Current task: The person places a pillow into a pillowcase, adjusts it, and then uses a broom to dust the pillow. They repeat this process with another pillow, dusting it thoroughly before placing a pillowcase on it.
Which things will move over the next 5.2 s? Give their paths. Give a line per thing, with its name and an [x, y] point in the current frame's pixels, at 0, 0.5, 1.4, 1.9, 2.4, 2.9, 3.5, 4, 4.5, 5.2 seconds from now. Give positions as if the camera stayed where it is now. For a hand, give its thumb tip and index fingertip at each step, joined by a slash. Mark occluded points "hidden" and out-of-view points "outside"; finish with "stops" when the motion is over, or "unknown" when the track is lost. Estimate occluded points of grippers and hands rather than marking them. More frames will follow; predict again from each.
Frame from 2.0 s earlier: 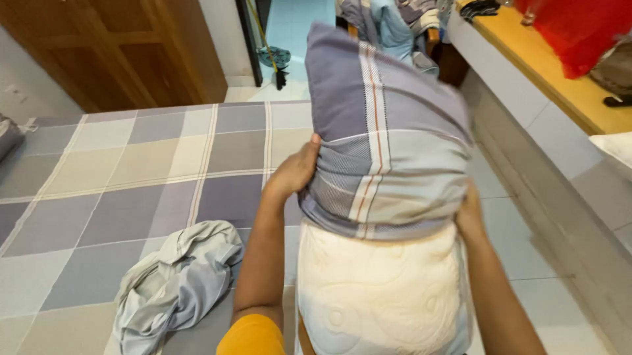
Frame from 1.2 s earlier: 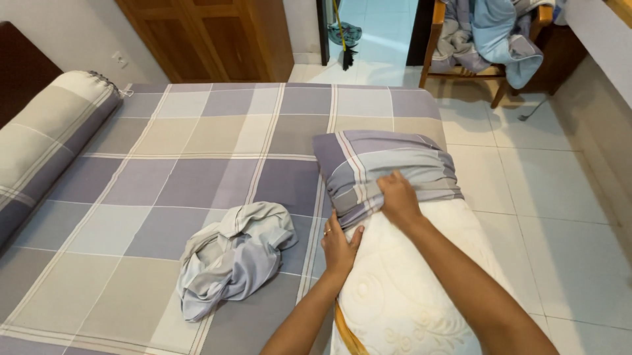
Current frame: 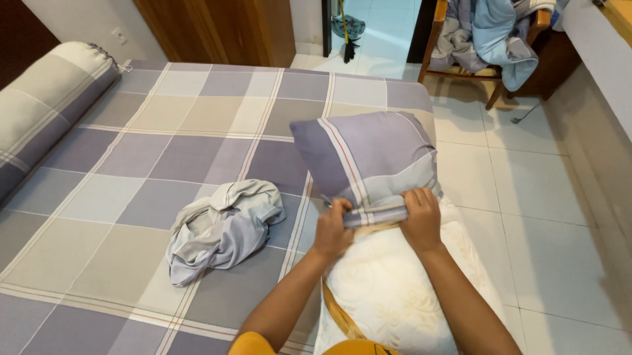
white patterned pillow: [387, 276] [382, 277] [377, 273] [382, 291] [388, 271] [391, 260] [396, 289] [404, 280] [417, 270] [432, 323]
purple and grey checked pillowcase: [367, 165] [371, 168] [348, 182] [369, 180] [367, 177] [373, 180] [397, 192] [386, 169] [396, 178] [422, 203]
left hand: [353, 223]/[348, 206] [319, 207]/[312, 188] [306, 250]/[306, 239] [315, 241]/[313, 231] [319, 229]/[316, 216] [321, 227]/[319, 223] [329, 233]/[326, 222] [325, 222]/[332, 221] [325, 215]/[323, 205] [377, 271]/[391, 257]
right hand: [403, 205]/[403, 197] [378, 226]/[381, 216] [414, 211]/[409, 204] [418, 251]/[422, 235] [427, 200]/[426, 189] [446, 190]/[443, 179] [453, 253]/[458, 233] [448, 210]/[437, 186] [459, 210]/[457, 196] [488, 261]/[499, 265]

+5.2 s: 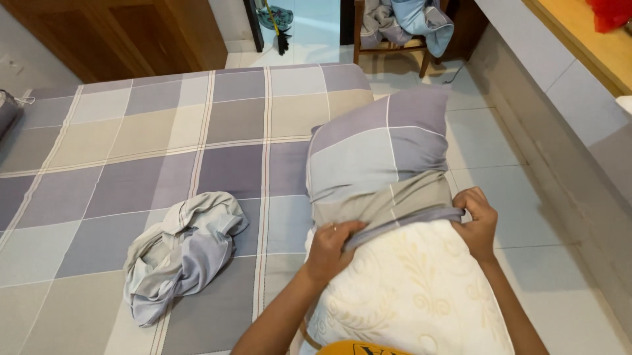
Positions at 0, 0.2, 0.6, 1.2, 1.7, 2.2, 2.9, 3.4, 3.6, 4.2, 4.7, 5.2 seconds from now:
white patterned pillow: [410, 276] [412, 301] [399, 294] [406, 288] [410, 291] [402, 286] [419, 279] [384, 280] [369, 286] [351, 300] [345, 318] [339, 289]
purple and grey checked pillowcase: [380, 166] [377, 177] [394, 186] [399, 187] [404, 187] [400, 193] [407, 178] [280, 198] [265, 211] [294, 206] [300, 220] [300, 177]
left hand: [350, 241]/[361, 224] [345, 266]/[346, 251] [316, 235]/[320, 219] [336, 236]/[326, 219] [346, 241]/[331, 220] [314, 246]/[307, 236] [379, 219]/[377, 198] [355, 277]/[367, 237] [347, 281]/[352, 235] [303, 158]/[290, 143] [256, 208]/[232, 192] [276, 237]/[260, 204]
right hand: [448, 207]/[459, 207] [443, 242]/[459, 236] [447, 251]/[462, 250] [469, 261]/[473, 259] outside [512, 336]/[506, 331] [477, 235]/[479, 236] [371, 202]/[367, 193] [355, 199]/[350, 194] [392, 261]/[395, 268] [400, 278]/[403, 270] [352, 273]/[352, 212]

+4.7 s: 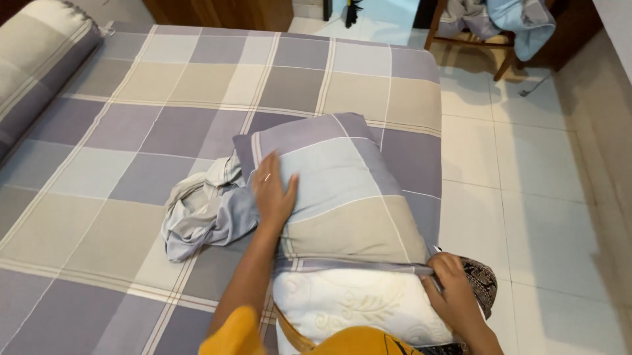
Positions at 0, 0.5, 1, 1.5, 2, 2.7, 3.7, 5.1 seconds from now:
white patterned pillow: [355, 301] [358, 271] [409, 250] [403, 238] [405, 272] [383, 263] [379, 288] [394, 280]
purple and grey checked pillowcase: [334, 197] [345, 153] [400, 73] [392, 128] [396, 143] [372, 143] [374, 167] [406, 164]
left hand: [295, 176]/[276, 155] [309, 206]/[300, 172] [506, 170]/[501, 85] [393, 188]/[388, 148] [410, 231]/[409, 199] [343, 215]/[334, 191] [338, 209]/[328, 222] [424, 168]/[419, 140]
right hand: [421, 278]/[426, 272] [375, 259]/[389, 201] [522, 173]/[472, 124] [445, 206]/[464, 186] [414, 198]/[419, 175] [387, 215]/[390, 201] [436, 266]/[424, 254] [475, 283]/[477, 263]

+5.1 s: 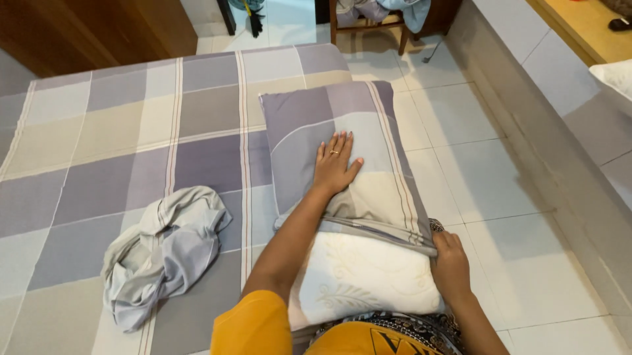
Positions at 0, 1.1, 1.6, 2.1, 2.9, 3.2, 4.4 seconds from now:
white patterned pillow: [365, 276] [376, 250] [426, 214] [407, 203] [419, 221] [430, 241] [391, 289]
purple and grey checked pillowcase: [344, 163] [349, 155] [360, 136] [351, 134] [370, 133] [367, 147] [341, 188]
left hand: [360, 162]/[348, 136] [306, 186]/[295, 183] [361, 189]/[342, 175] [364, 221]/[345, 208] [375, 204]/[358, 162] [364, 232]/[373, 206] [361, 258]/[372, 240]
right hand: [434, 254]/[430, 235] [339, 322]/[338, 274] [449, 223]/[455, 210] [425, 220]/[428, 203] [393, 225]/[390, 201] [366, 245]/[368, 224] [402, 227]/[409, 232]

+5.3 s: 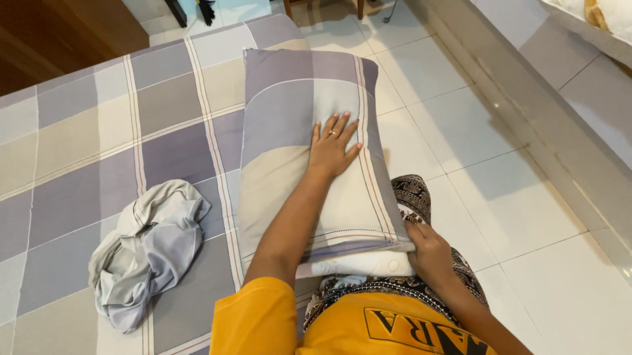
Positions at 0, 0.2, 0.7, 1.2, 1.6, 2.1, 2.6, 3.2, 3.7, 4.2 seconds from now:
white patterned pillow: [360, 263] [360, 265] [347, 248] [337, 230] [329, 246] [349, 231] [360, 225] [328, 260] [261, 302] [257, 221]
purple and grey checked pillowcase: [314, 158] [311, 161] [311, 147] [229, 142] [216, 136] [226, 130] [235, 132] [225, 166] [223, 195] [273, 131]
left hand: [360, 145]/[356, 122] [350, 141]/[338, 113] [250, 157]/[233, 162] [234, 181]/[219, 160] [264, 220]/[272, 182] [290, 196]/[300, 164] [300, 185]/[308, 156] [305, 233]/[245, 205] [219, 242]/[173, 227] [181, 252]/[139, 240]
right hand: [407, 240]/[403, 225] [400, 243]/[400, 225] [370, 209]/[374, 172] [315, 186]/[305, 169] [331, 188]/[329, 186] [325, 176]/[327, 164] [378, 146]/[387, 156] [369, 204]/[368, 198] [313, 182]/[317, 188] [363, 112]/[372, 110]

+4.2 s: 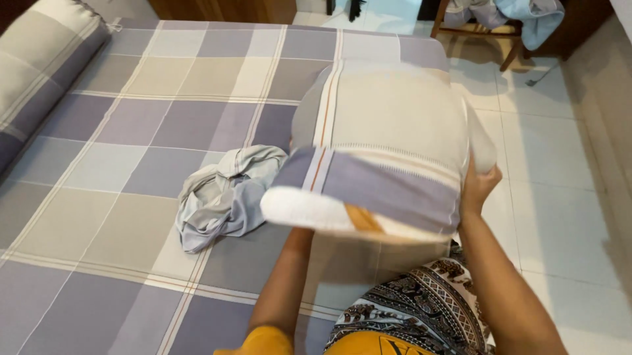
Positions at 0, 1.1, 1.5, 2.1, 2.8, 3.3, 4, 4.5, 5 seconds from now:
white patterned pillow: [331, 215] [337, 228] [416, 265] [399, 261] [458, 245] hidden hidden hidden [406, 239]
purple and grey checked pillowcase: [380, 143] [394, 154] [396, 152] [402, 158] [402, 159] [395, 156] [400, 152] [403, 152] [409, 155]
left hand: [263, 211]/[237, 187] [348, 218]/[313, 184] [329, 226]/[323, 191] [341, 216]/[358, 198] [434, 251]/[444, 243] [409, 243]/[404, 234] [348, 200]/[334, 193] [375, 222]/[367, 203] [384, 207]/[385, 196]
right hand: [472, 158]/[482, 159] [349, 242]/[344, 222] [353, 236]/[348, 232] [395, 286]/[407, 286] [427, 268]/[432, 263] [445, 269]/[462, 270] [437, 257]/[441, 250] [438, 257]/[443, 254] [425, 253]/[438, 246]

